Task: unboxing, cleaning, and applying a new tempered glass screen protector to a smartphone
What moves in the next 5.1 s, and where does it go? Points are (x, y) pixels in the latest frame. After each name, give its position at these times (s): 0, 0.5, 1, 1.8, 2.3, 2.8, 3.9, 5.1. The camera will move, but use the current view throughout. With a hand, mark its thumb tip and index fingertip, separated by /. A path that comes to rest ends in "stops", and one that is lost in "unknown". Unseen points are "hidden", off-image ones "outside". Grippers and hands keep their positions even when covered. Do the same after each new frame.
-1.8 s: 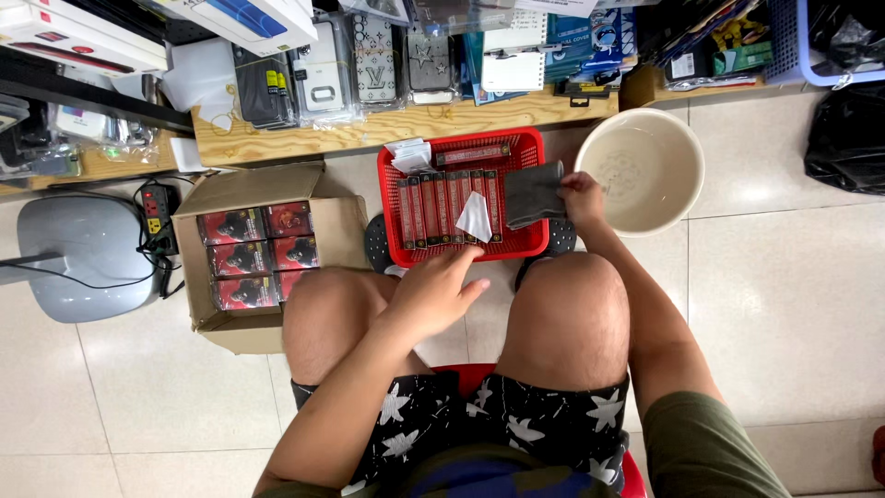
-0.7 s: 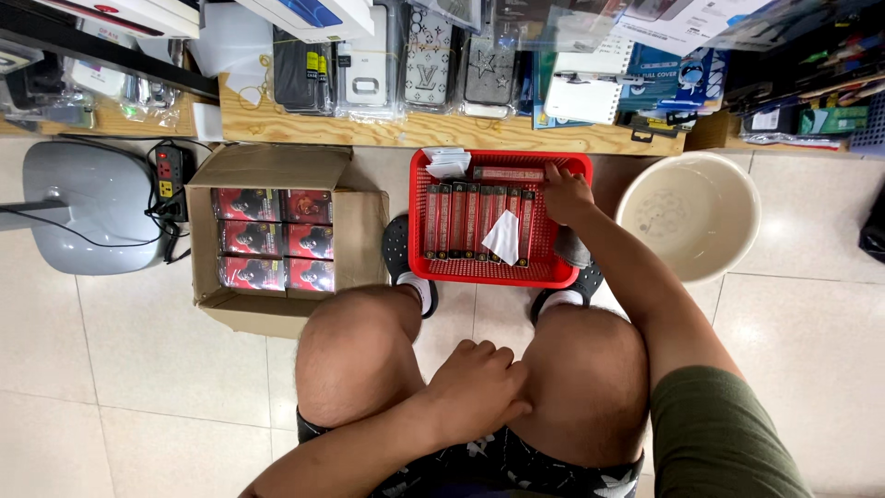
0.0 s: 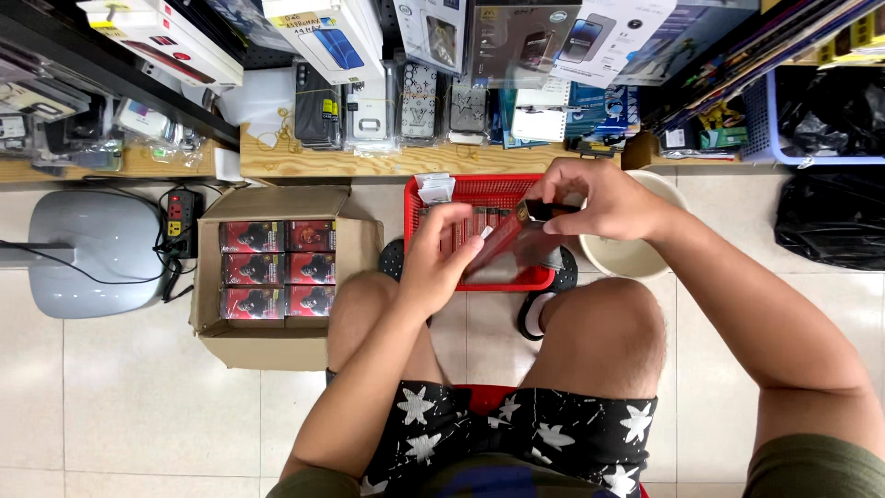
grey cleaning cloth: (550, 255) (550, 255) (547, 237) (557, 232) (602, 251) (573, 380) (458, 466) (536, 395)
red tempered glass box: (509, 238) (519, 281) (504, 126) (533, 200) (501, 466) outside outside outside
left hand: (479, 237)/(466, 212) (444, 249)/(487, 242) (419, 177)/(453, 168) (419, 197)/(460, 183) (412, 269)/(452, 252) (443, 325)/(480, 301) (389, 342)/(453, 300) (461, 381)/(409, 287)
right hand: (545, 224)/(544, 200) (563, 188)/(563, 193) (559, 227)/(559, 243) (558, 226)/(560, 224) (648, 238)/(642, 228) (579, 366)/(588, 370) (459, 490)/(438, 468) (546, 389)/(543, 359)

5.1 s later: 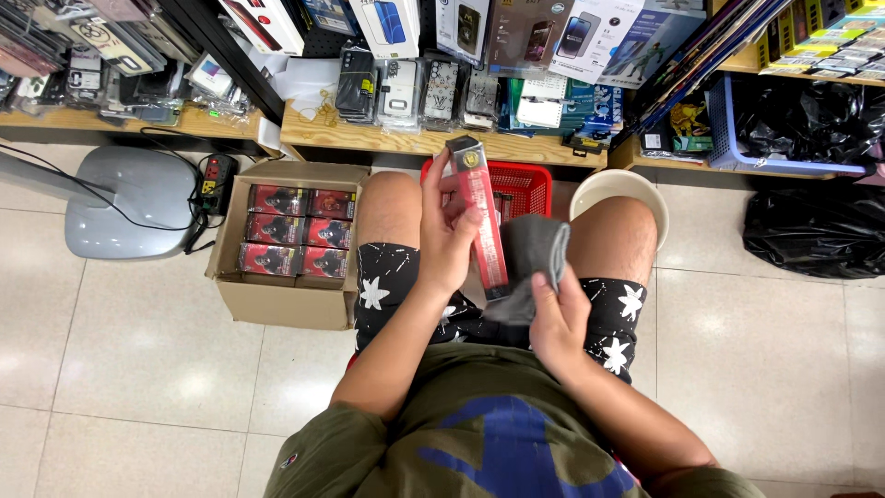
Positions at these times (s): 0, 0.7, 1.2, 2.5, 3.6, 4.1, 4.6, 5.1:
grey cleaning cloth: (530, 266) (453, 254) (480, 306) (505, 284) (555, 246) (535, 245) (531, 247) (496, 291)
red tempered glass box: (478, 221) (457, 206) (423, 208) (439, 214) (504, 282) (497, 295) (474, 257) (444, 211)
left hand: (475, 208)/(438, 153) (448, 208)/(430, 155) (396, 185)/(420, 157) (420, 223)/(423, 185) (518, 337)/(501, 267) (503, 304)/(506, 266) (461, 262)/(448, 211) (418, 204)/(398, 179)
right hand: (537, 280)/(536, 254) (459, 290)/(448, 258) (494, 337)/(472, 313) (516, 292)/(510, 268) (573, 276)/(555, 244) (541, 295)/(517, 258) (545, 258)/(537, 223) (496, 306)/(487, 275)

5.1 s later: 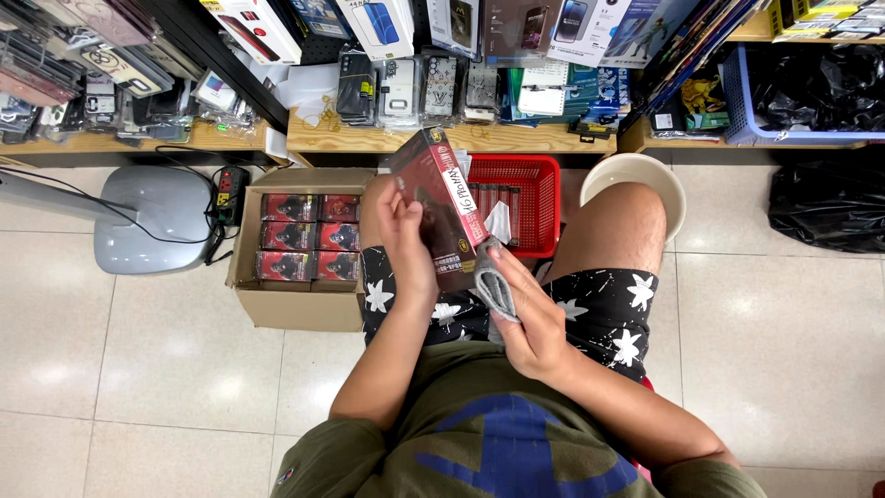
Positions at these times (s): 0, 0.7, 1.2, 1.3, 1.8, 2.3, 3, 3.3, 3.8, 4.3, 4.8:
grey cleaning cloth: (494, 288) (521, 288) (468, 270) (475, 250) (516, 176) (474, 290) (535, 176) (469, 293) (488, 215) (556, 226) (506, 236)
red tempered glass box: (440, 209) (433, 226) (469, 234) (476, 249) (489, 281) (477, 243) (493, 286) (452, 235) (490, 292) (432, 222) (433, 219)
left hand: (412, 204)/(393, 180) (387, 194)/(450, 184) (416, 221)/(492, 236) (425, 227)/(493, 228) (454, 245)/(500, 249) (432, 230)/(488, 256) (460, 258)/(507, 249) (415, 216)/(467, 208) (465, 254)/(493, 241) (382, 209)/(440, 186) (385, 211)/(429, 185)
right hand: (494, 303)/(484, 272) (544, 289)/(525, 270) (463, 346)/(440, 296) (459, 332)/(442, 273) (523, 201)/(510, 169) (466, 339)/(449, 308) (550, 192)/(526, 180) (482, 335)/(467, 289) (479, 257)/(471, 218) (562, 240)/(554, 218) (477, 279)/(478, 256)

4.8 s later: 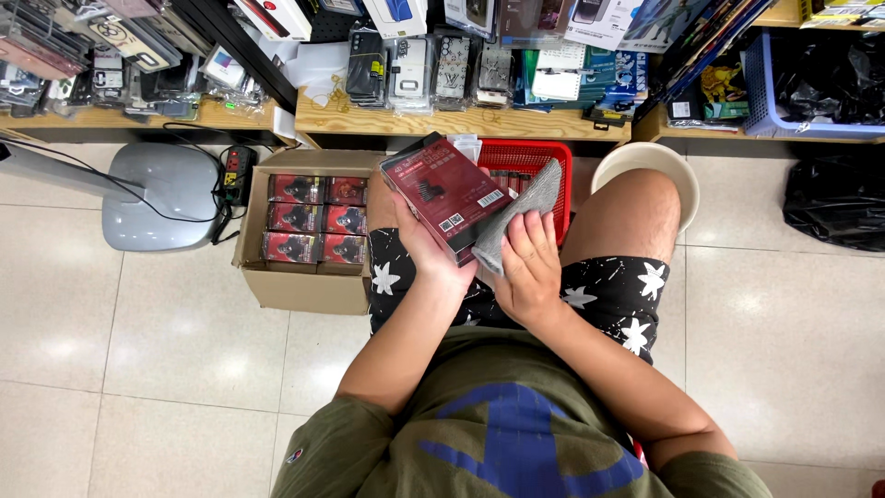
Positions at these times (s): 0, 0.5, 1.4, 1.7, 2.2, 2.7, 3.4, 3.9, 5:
grey cleaning cloth: (520, 216) (521, 226) (515, 234) (518, 235) (532, 235) (559, 211) (543, 231) (539, 212) (602, 181)
red tempered glass box: (445, 196) (446, 193) (450, 199) (458, 199) (482, 210) (507, 220) (464, 186) (515, 234) (448, 201)
left hand: (397, 187)/(442, 162) (391, 191)/(440, 161) (398, 196)/(434, 174) (411, 198)/(444, 167) (500, 261)/(446, 169) (513, 247)/(487, 183) (498, 230)/(434, 157) (527, 282)/(492, 186) (408, 175)/(446, 163)
right hand: (488, 259)/(491, 235) (496, 275)/(493, 251) (513, 245)/(502, 247) (519, 242)/(508, 231) (537, 231)/(523, 220) (578, 221)/(563, 195) (577, 233)/(558, 217) (544, 221)/(530, 187) (608, 178)/(610, 176)

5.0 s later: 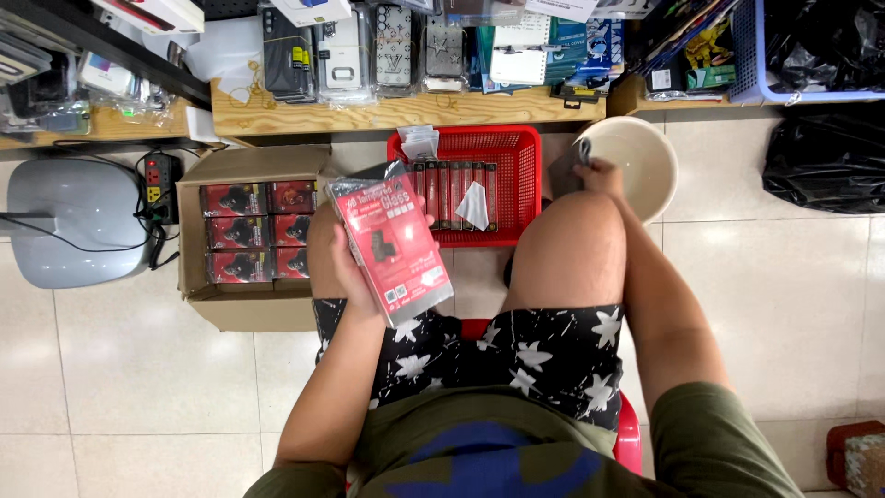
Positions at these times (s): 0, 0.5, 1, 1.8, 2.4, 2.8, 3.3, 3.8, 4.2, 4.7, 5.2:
grey cleaning cloth: (568, 169) (533, 201) (529, 196) stops
red tempered glass box: (391, 245) (385, 264) (390, 263) (442, 273) (423, 313) (439, 339) (428, 323) (401, 309) (394, 328) (387, 299) (343, 291)
stack of white screen protector sleeves: hidden hidden hidden hidden hidden (458, 333) (448, 327) (440, 327) (425, 375) hidden hidden
left hand: (338, 226)/(384, 195) (334, 230)/(386, 205) (344, 232)/(394, 208) (457, 315)/(414, 224) (447, 311)/(441, 294) (457, 334)/(434, 319) (446, 329)/(413, 287) (430, 301)/(423, 315) (446, 366)/(396, 414) (425, 337)/(450, 361) (415, 339)/(457, 325)
right hand: (575, 163)/(577, 159) (540, 203)/(546, 201) (544, 200)/(552, 191) (507, 254)/(504, 224) (486, 320)/(483, 297) (501, 319)/(473, 313) (479, 360)/(450, 355) (456, 357)/(453, 340) (434, 386)/(444, 388) (462, 333)/(467, 316) (472, 283)/(445, 285)

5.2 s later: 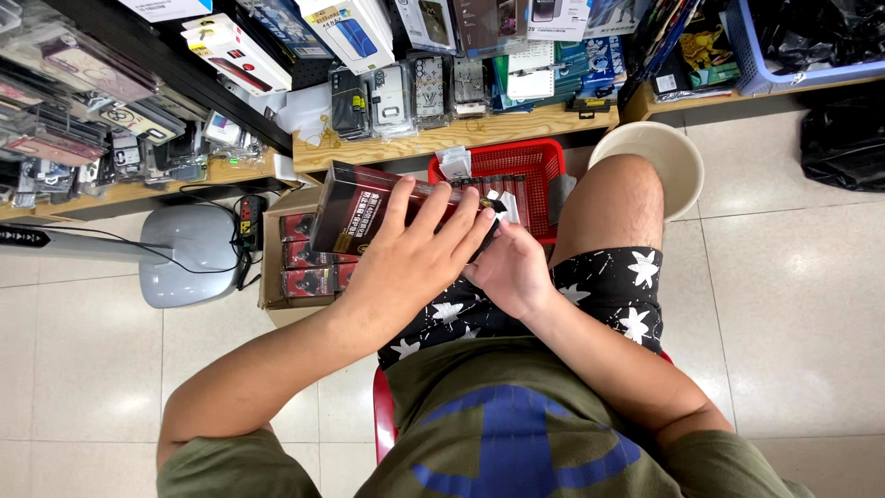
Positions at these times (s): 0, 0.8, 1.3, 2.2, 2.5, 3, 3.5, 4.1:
red tempered glass box: (401, 214) (343, 215) (404, 189) (448, 190) (444, 183) (448, 167) (448, 167) hidden
stack of white screen protector sleeves: hidden (495, 202) (557, 137) (509, 131) (503, 131) (506, 150) (505, 127) (476, 120)
left hand: (456, 230)/(486, 209) (381, 237)/(409, 187) (429, 234)/(376, 161) (452, 201)/(439, 190) (447, 191)/(441, 182) (497, 123)/(522, 152) (502, 137)/(533, 126) (484, 109)/(482, 101)
right hand: (503, 212)/(481, 217) (530, 199)/(537, 178) (589, 139)/(581, 118) (550, 110)/(552, 88) (543, 110)/(544, 86) (540, 119)/(546, 91) (505, 77)/(507, 67) (486, 98)/(494, 91)

